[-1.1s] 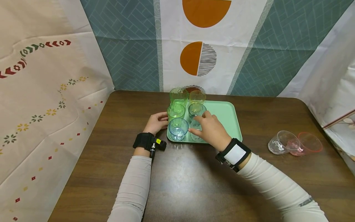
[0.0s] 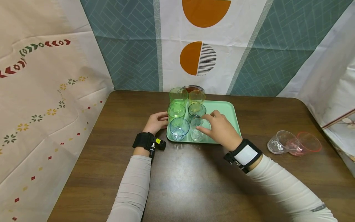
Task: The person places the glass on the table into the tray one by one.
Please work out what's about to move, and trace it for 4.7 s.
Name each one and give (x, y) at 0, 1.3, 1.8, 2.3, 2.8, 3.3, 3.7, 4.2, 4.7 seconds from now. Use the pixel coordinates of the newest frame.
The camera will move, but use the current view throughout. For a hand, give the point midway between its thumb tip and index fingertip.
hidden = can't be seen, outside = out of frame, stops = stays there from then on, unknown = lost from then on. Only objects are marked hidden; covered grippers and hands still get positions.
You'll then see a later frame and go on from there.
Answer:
tall clear glass: (282, 143) (282, 143) (282, 143) (281, 144) (280, 143) (279, 142) (277, 141) (272, 133) (264, 125)
right hand: (198, 123) (263, 130) (272, 134) (273, 134) (272, 135) (267, 135) (264, 134) (260, 127) (252, 120)

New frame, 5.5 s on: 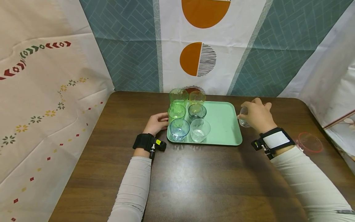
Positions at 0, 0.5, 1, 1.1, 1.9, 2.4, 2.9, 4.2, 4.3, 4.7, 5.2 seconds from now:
tall clear glass: (247, 117) (237, 113) (230, 111) (229, 110) (217, 106) (212, 103) stops
right hand: (239, 112) (230, 108) (224, 106) (223, 105) (211, 101) (205, 100) (206, 100) (205, 99) (205, 99) (207, 99) (222, 100)

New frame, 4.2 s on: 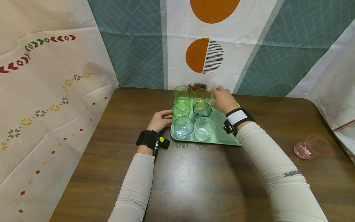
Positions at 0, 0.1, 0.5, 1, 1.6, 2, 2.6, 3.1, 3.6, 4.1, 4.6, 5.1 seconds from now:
right hand: (210, 97) (210, 97) (213, 97) (228, 99) (247, 104) (266, 110) (286, 121) (294, 127) (298, 132) (302, 134) (307, 134) (305, 136)

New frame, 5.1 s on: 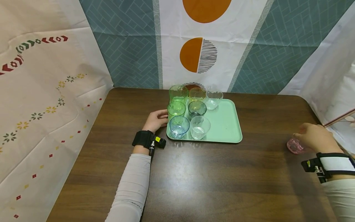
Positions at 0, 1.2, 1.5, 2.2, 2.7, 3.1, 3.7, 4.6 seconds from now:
pink glass: (300, 144) (298, 142) (295, 140) (286, 132) (277, 126) (270, 124) (260, 121) (241, 115)
right hand: (297, 132) (291, 131) (289, 129) (279, 123) (272, 117) (266, 113) (257, 109) (239, 105)

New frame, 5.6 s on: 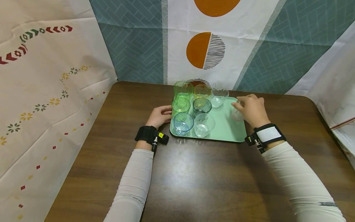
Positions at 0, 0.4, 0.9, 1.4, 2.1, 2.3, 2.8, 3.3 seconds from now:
pink glass: (239, 112) (235, 112) (228, 111) (223, 111) stops
right hand: (233, 101) (229, 101) (222, 101) (217, 101) (212, 103) stops

